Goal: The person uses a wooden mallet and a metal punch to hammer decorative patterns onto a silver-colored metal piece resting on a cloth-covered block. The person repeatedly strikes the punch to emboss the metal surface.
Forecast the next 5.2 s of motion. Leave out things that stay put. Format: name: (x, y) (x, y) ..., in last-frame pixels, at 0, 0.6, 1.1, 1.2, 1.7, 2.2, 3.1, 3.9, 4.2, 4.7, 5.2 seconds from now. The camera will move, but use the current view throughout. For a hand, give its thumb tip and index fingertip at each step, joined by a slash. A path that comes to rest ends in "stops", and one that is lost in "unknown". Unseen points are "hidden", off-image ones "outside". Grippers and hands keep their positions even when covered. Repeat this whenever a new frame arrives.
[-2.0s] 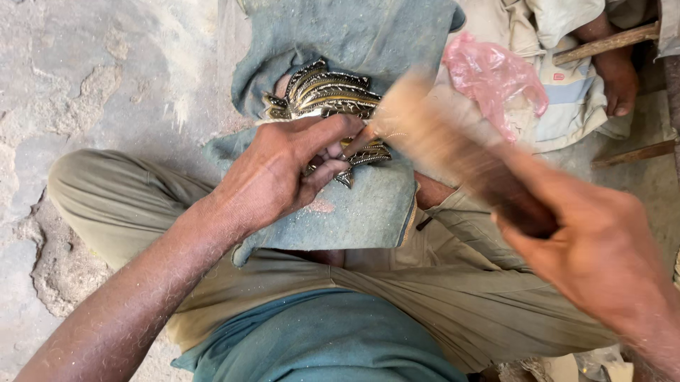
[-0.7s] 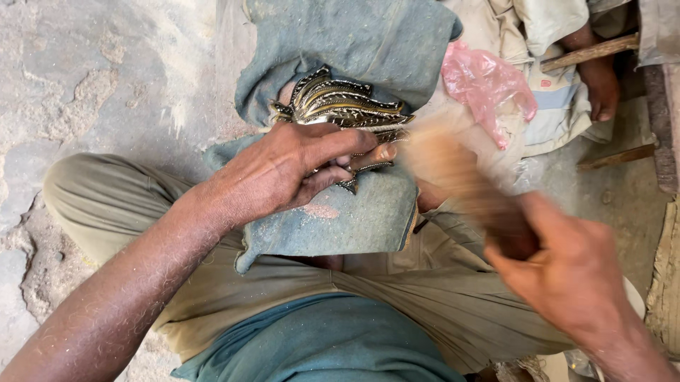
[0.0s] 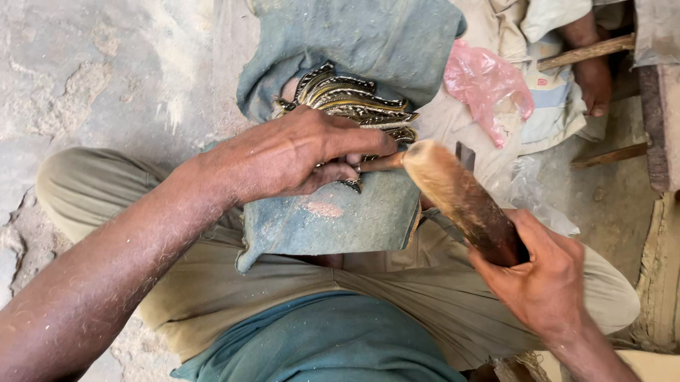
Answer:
wooden stick mallet: (470, 206) (598, 240) (530, 225) (475, 229) (492, 234) (515, 216) (478, 221) (445, 225) (468, 220) (484, 228) (441, 223)
slim copper-colored metal punch: (380, 163) (387, 142) (393, 164) (393, 168) (399, 169) (358, 51) (412, 160) (404, 163) stops
left hand: (354, 177)/(396, 148) (360, 169)/(383, 137) (362, 176)/(399, 153) (366, 178)/(405, 153) (363, 181)/(404, 159) (356, 118)/(364, 71) (378, 167)/(425, 147) (374, 173)/(435, 161) (377, 172)/(444, 151) (373, 172)/(432, 161) (375, 169)/(426, 156)
right hand: (474, 242)/(503, 221) (499, 271)/(526, 231) (475, 267)/(503, 244) (474, 267)/(506, 248) (467, 266)/(492, 250) (458, 251)/(470, 232) (427, 243)/(445, 228) (427, 240)/(446, 232) (436, 240)/(452, 230) (441, 238)/(458, 228) (431, 239)/(450, 236)

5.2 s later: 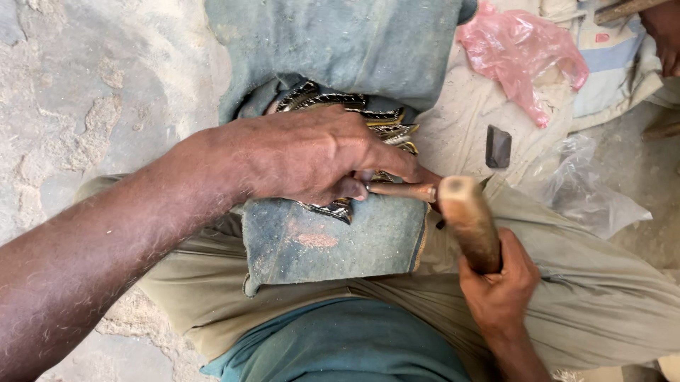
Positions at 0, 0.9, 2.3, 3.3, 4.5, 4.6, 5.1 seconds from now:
wooden stick mallet: (472, 226) (489, 200) (469, 208) (463, 203) (518, 169) (480, 162) (556, 158)
slim copper-colored metal punch: (401, 190) (400, 155) (402, 164) (400, 162) (376, 140) (375, 142) (383, 153)
left hand: (365, 201)/(424, 179) (375, 177)/(423, 134) (375, 185)/(418, 149) (376, 184)/(418, 145) (354, 174)/(383, 127) (354, 171)/(380, 128) (358, 175)/(389, 133)
right hand: (461, 245)/(481, 242) (460, 252)/(483, 228) (458, 249)/(480, 232) (454, 248)/(474, 230) (487, 216)/(510, 195) (496, 215)/(519, 189) (498, 215)/(520, 200)

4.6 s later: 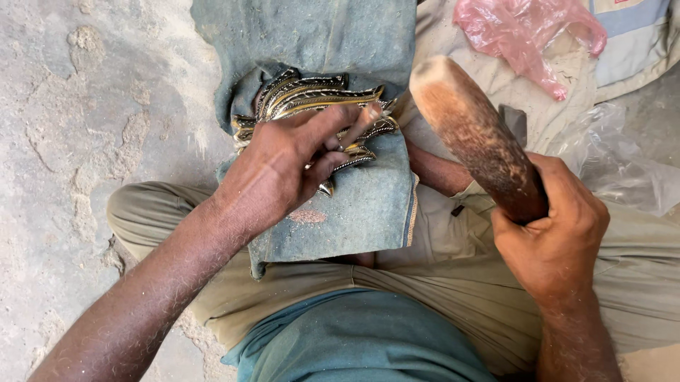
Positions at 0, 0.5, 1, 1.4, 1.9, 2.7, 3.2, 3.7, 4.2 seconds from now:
wooden stick mallet: (480, 143) (561, 130) (603, 177) (457, 172) (509, 179) (555, 145) (512, 169) (519, 166) (527, 181)
slim copper-colored metal punch: (359, 126) (368, 137) (371, 143) (365, 148) (373, 144) (383, 134) (391, 136) (381, 131) (383, 148)
left hand: (342, 157)/(361, 112) (346, 161)/(370, 116) (342, 165)/(371, 125) (345, 166)/(381, 129) (345, 163)/(388, 125) (357, 157)/(397, 109) (362, 152)/(397, 115) (347, 163)/(388, 116) (344, 167)/(392, 132)
right hand: (503, 199)/(523, 167) (502, 198)/(523, 179) (501, 198)/(527, 182) (485, 218)/(502, 190) (478, 219)/(501, 195) (495, 206)/(515, 171) (483, 217)/(501, 184) (477, 216)/(499, 199) (481, 226)/(503, 193)

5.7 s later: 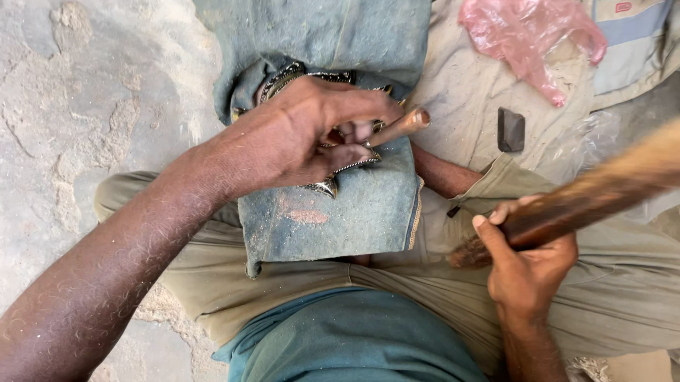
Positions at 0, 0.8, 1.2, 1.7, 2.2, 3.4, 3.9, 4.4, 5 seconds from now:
wooden stick mallet: (574, 204) (493, 194) (506, 197) (566, 194) (531, 182) (491, 167) (480, 158) (459, 163) (580, 167)
slim copper-colored metal punch: (396, 129) (384, 148) (386, 150) (384, 144) (379, 141) (374, 133) (374, 137) (369, 132) (369, 132)
left hand: (352, 158)/(389, 124) (351, 161)/(391, 133) (352, 167)/(393, 138) (355, 166)/(387, 133) (349, 157)/(392, 120) (336, 152)/(373, 118) (340, 160)/(374, 121) (334, 158)/(366, 115) (337, 158)/(363, 121)
right hand: (474, 216)/(510, 194) (443, 247)/(468, 226) (447, 242)/(472, 224) (457, 233)/(476, 223) (466, 229)/(488, 211) (456, 230)/(474, 215) (457, 227)/(476, 215) (463, 220)/(484, 200) (477, 210)/(495, 203)

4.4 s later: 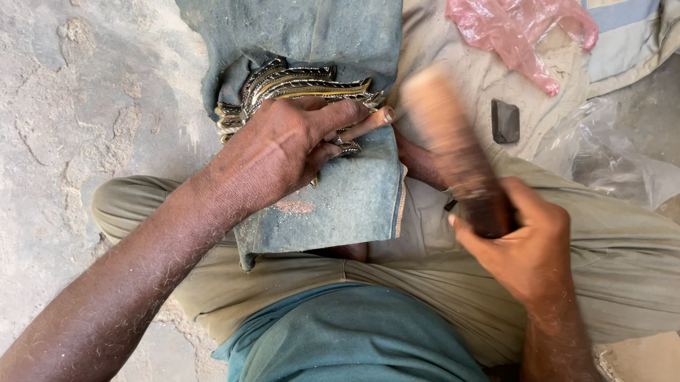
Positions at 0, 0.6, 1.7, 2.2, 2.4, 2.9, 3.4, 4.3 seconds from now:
wooden stick mallet: (459, 157) (584, 160) (584, 168) (522, 149) (486, 155) (463, 157) (477, 159) (469, 155)
slim copper-colored metal punch: (365, 125) (365, 125) (369, 100) (377, 124) (378, 127) (381, 128) (381, 123) (368, 127)
left hand: (331, 152)/(361, 108) (333, 152)/(359, 113) (343, 127)/(362, 89) (346, 145)/(373, 110) (345, 148)/(378, 109) (351, 150)/(386, 111) (354, 145)/(382, 105) (336, 150)/(366, 106)
right hand: (463, 215)/(484, 195) (476, 206)/(495, 198) (476, 210)/(497, 196) (470, 210)/(490, 188) (479, 205)/(493, 181) (475, 212)/(484, 175) (478, 214)/(490, 189) (493, 208)/(513, 166)

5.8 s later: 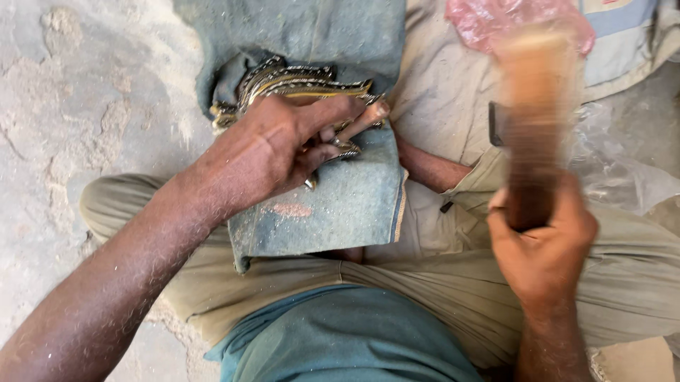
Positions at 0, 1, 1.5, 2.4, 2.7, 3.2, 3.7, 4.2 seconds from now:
wooden stick mallet: (534, 133) (460, 149) (606, 132) (531, 166) (529, 162) (595, 143) (541, 158) (611, 167)
slim copper-colored metal punch: (361, 122) (360, 128) (361, 118) (216, 68) (309, 104) (352, 111) (347, 121) (348, 129)
left hand: (331, 154)/(357, 112) (333, 154)/(364, 106) (333, 150)/(359, 106) (252, 123)/(228, 78) (303, 142)/(309, 110) (311, 140)/(348, 92) (307, 155)/(354, 96) (314, 162)/(362, 108)
right hand: (497, 202)/(522, 172) (496, 208)/(509, 169) (503, 195)/(537, 176) (467, 221)/(487, 183) (482, 216)/(499, 172) (470, 224)/(503, 182) (461, 228)/(487, 194) (474, 228)/(514, 194)

